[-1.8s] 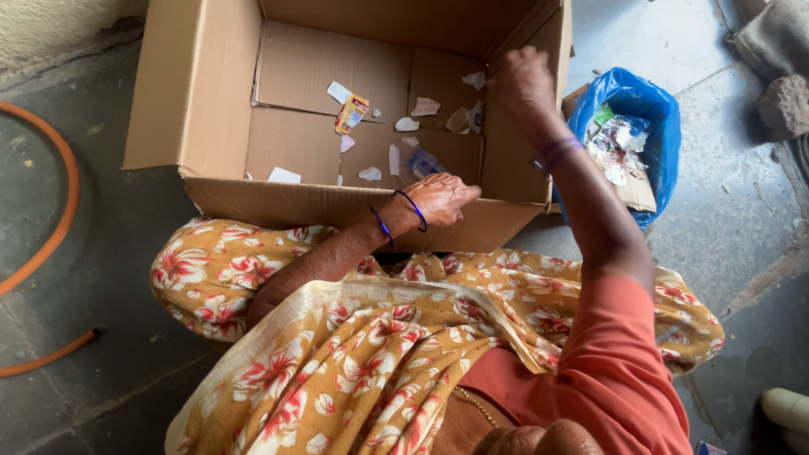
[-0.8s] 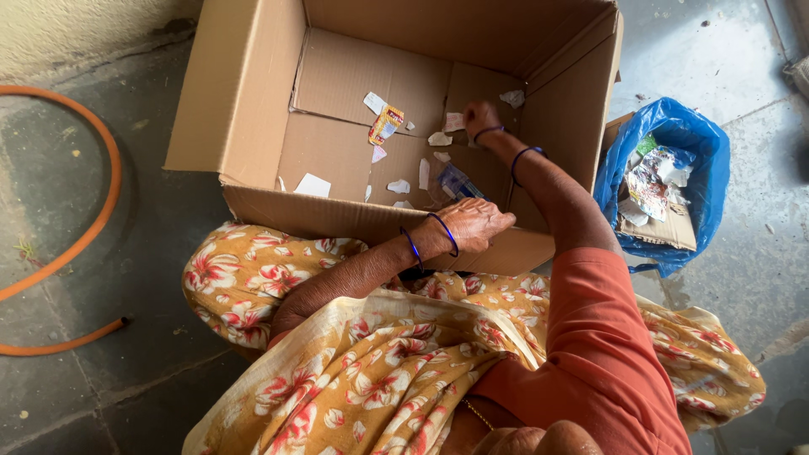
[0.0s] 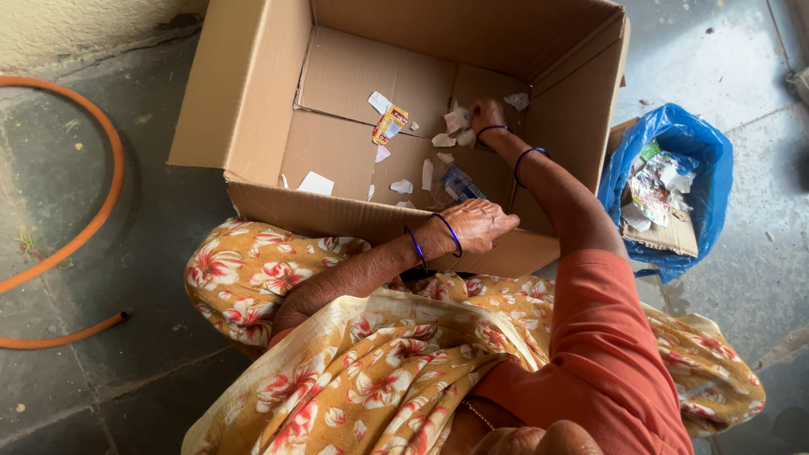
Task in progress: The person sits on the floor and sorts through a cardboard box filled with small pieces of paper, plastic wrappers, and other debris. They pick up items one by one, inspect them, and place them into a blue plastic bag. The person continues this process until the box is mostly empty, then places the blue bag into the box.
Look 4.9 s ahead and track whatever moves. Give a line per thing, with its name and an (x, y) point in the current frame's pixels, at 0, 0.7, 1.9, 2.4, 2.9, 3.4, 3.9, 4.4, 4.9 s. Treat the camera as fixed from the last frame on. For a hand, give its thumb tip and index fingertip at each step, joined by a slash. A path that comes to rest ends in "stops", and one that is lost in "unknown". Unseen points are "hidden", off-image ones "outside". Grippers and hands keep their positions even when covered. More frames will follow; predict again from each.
large cardboard box: (408, 126) (408, 126) (408, 126) (408, 126) (408, 126) (408, 126) (402, 147) (420, 145) (418, 141)
small yellow and red wrapper: (391, 124) hidden (541, 197) (551, 191) hidden hidden hidden hidden hidden
white and blue wrapper scrap: hidden hidden (520, 190) (514, 187) (519, 189) (520, 207) (671, 188) hidden hidden
left hand: (487, 239)/(497, 227) (489, 240)/(492, 230) (516, 195)/(514, 191) (499, 188)/(504, 182) (499, 188)/(502, 185) (511, 200)/(515, 195) (459, 250)/(444, 230) (445, 253)/(446, 255) (443, 256)/(441, 260)
right hand: (467, 116)/(467, 106) (395, 131)/(384, 108) (538, 191)/(537, 189) (548, 184)/(549, 182) (702, 182)/(726, 173) (524, 224)/(537, 189) (682, 195)/(714, 173) (474, 192)/(479, 155) (435, 178)/(436, 166)

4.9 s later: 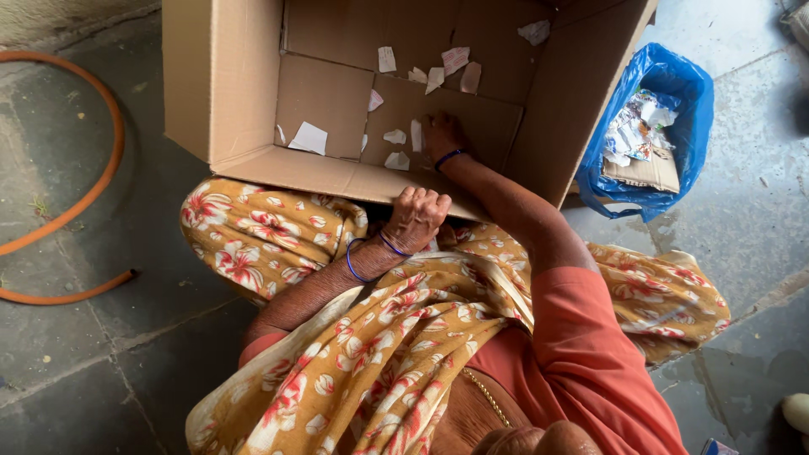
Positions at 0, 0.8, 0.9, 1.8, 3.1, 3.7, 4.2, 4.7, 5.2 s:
large cardboard box: (404, 88) (428, 80) (428, 76) (404, 87) (404, 76) (406, 73) (397, 79) (381, 82) (384, 81)
blue printed wrapper: hidden hidden hidden (444, 103) (432, 108) (427, 115) (445, 104) (447, 182) (482, 173)
white paper piece: (308, 139) (298, 124) (306, 118) hidden hidden hidden (438, 42) hidden hidden
pink translucent plastic film: (455, 59) (455, 59) (455, 59) (419, 61) (392, 85) (389, 82) (412, 55) (428, 188) (433, 169)
left hand: (435, 206)/(433, 210) (448, 215)/(442, 210) (449, 219)/(442, 220) (447, 209)/(441, 209) (446, 210)/(444, 206) (449, 205)/(445, 203) (448, 208)/(450, 196) (465, 202)/(428, 130) (447, 170)/(441, 163)
right hand: (428, 132)/(429, 121) (316, 140)/(286, 139) (312, 142)/(301, 137) (441, 64)/(439, 49) (414, 83)/(412, 65) (414, 82)/(414, 56) (447, 63)/(456, 42) (456, 194)/(449, 172) (498, 132)/(505, 120)

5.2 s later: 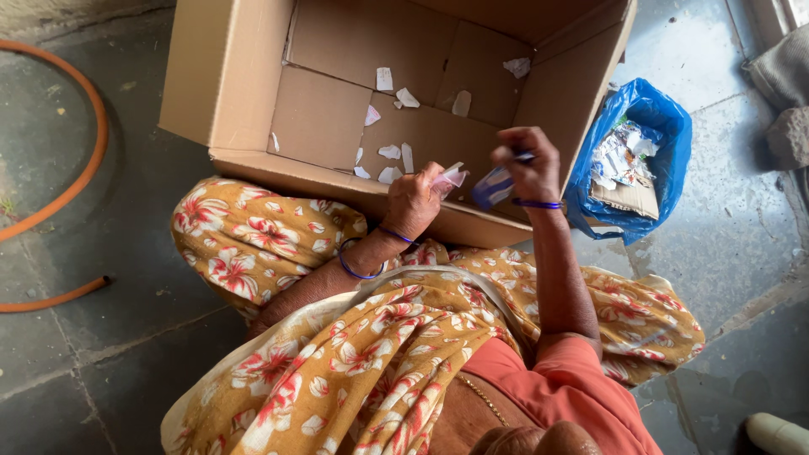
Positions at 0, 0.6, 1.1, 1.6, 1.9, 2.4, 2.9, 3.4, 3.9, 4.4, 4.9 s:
blue printed wrapper: (497, 185) (645, 181) (643, 161) stops
white paper piece: hidden hidden hidden (491, 164) (489, 160) (530, 149) (656, 167) stops
pink translucent plastic film: (449, 178) (486, 130) (465, 167) (473, 175) (470, 172) (469, 164) (471, 162) (471, 170) (477, 178) (480, 174) (489, 170)
left hand: (447, 182)/(441, 175) (478, 131)/(473, 127) (470, 169)/(469, 160) (480, 166)/(487, 144) (472, 162)/(480, 148) (469, 155)/(478, 146) (471, 163)/(474, 152) (470, 162)/(474, 158) (478, 174)/(478, 173) (473, 165)/(479, 163) (483, 177)/(488, 182)
right hand: (496, 150)/(504, 139) (669, 161)/(715, 146) (610, 142)/(649, 123) (507, 167)/(505, 160) (508, 170)/(506, 167) (554, 159)/(551, 160) (572, 160)/(573, 139) (504, 176)/(505, 167) (496, 184)/(498, 173) (515, 172)/(515, 164) (497, 176)/(500, 170)

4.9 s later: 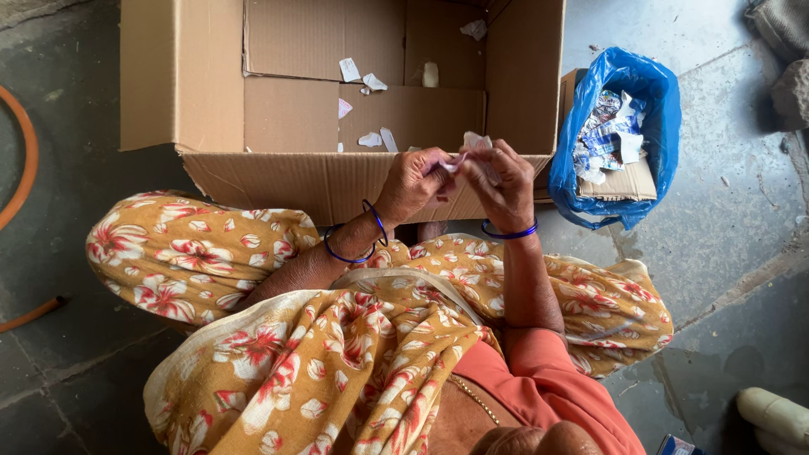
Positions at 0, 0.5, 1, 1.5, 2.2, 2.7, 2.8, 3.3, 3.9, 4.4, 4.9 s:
pink translucent plastic film: (463, 157) (467, 152) (470, 153) (490, 172) (657, 147) (590, 140) (580, 157) (562, 159) (618, 160) (581, 166) (581, 166)
left hand: (454, 165)/(461, 170) (439, 156)/(438, 162) (453, 176)/(447, 130) (458, 197)/(454, 117) (436, 155)/(435, 112) (440, 168)/(435, 139) (440, 169)/(434, 142) (442, 173)/(437, 141) (443, 173)/(437, 143) (440, 175)/(442, 135) (439, 174)/(442, 135)
right hand: (464, 165)/(469, 158) (467, 160)/(477, 153) (504, 143)/(498, 133) (512, 142)/(508, 148) (718, 150)/(699, 152) (653, 124)/(685, 118) (655, 120)/(698, 117) (558, 159)/(567, 148) (660, 153)/(707, 167) (597, 160)/(602, 179) (635, 180)/(633, 188)

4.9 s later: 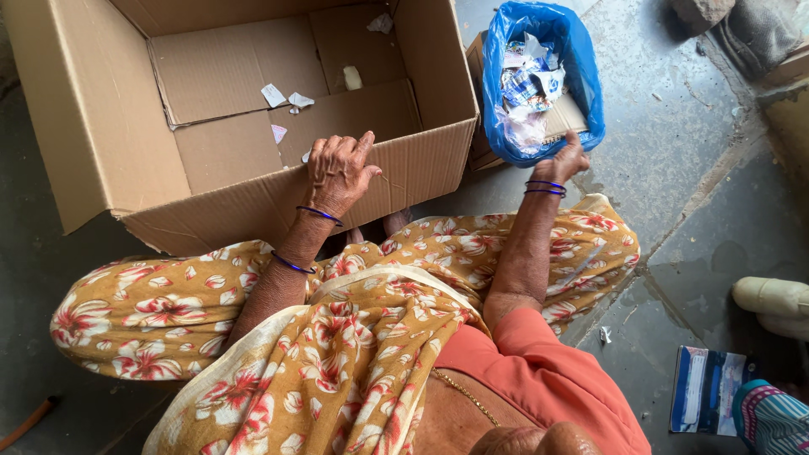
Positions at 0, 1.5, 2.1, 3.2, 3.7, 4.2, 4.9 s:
blue plastic bag: (542, 83) (569, 91) (640, 80) (608, 142) (476, 82) (379, 38) (232, 106)
small cardboard box: (480, 101) (512, 104) (554, 103) (499, 146) (495, 161) (499, 217) (499, 217)
left hand: (379, 171)/(369, 133) (376, 172)/(367, 140) (391, 171)/(382, 129) (487, 217)/(493, 204) (512, 215)/(513, 164) (303, 112)/(329, 93) (221, 50)/(207, 21)
right hand: (573, 127)/(575, 135) (619, 28)/(614, 58) (726, 22)/(707, 42) (736, 109)/(713, 126) unknown

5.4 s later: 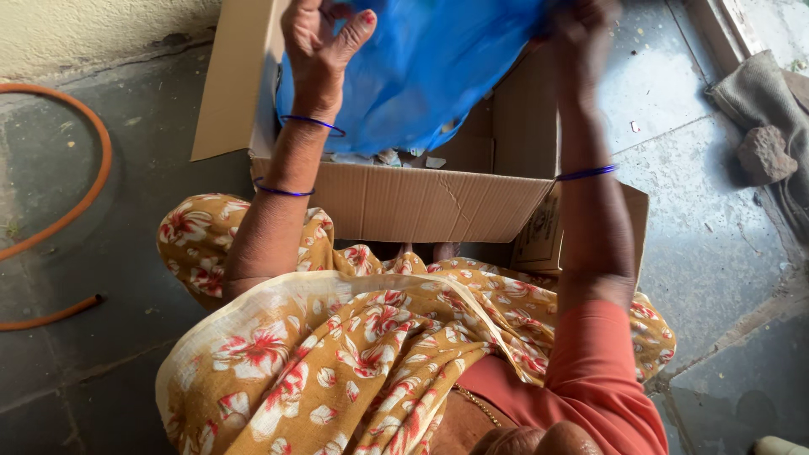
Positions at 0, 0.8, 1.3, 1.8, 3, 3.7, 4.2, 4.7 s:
blue plastic bag: (404, 70) (420, 53) (422, 74) (486, 123) (637, 229) (594, 226) (580, 211) (576, 219)
small cardboard box: (575, 230) (575, 230) (575, 230) (575, 230) (561, 203) (653, 208) stops
left hand: (376, 19)/outside (321, 75)/(311, 66) (330, 84)/(338, 80) (486, 222)/(503, 202) (572, 227)/(586, 213) (593, 213)/(584, 165) (548, 182)/(544, 163) (544, 193)/(547, 186)
right hand: (555, 8)/(555, 15) outside (464, 159)/(496, 106) (519, 181)/(564, 143) (671, 230)/(677, 218) (596, 212)/(591, 196) (626, 212)/(612, 212) (669, 212)/(655, 213)

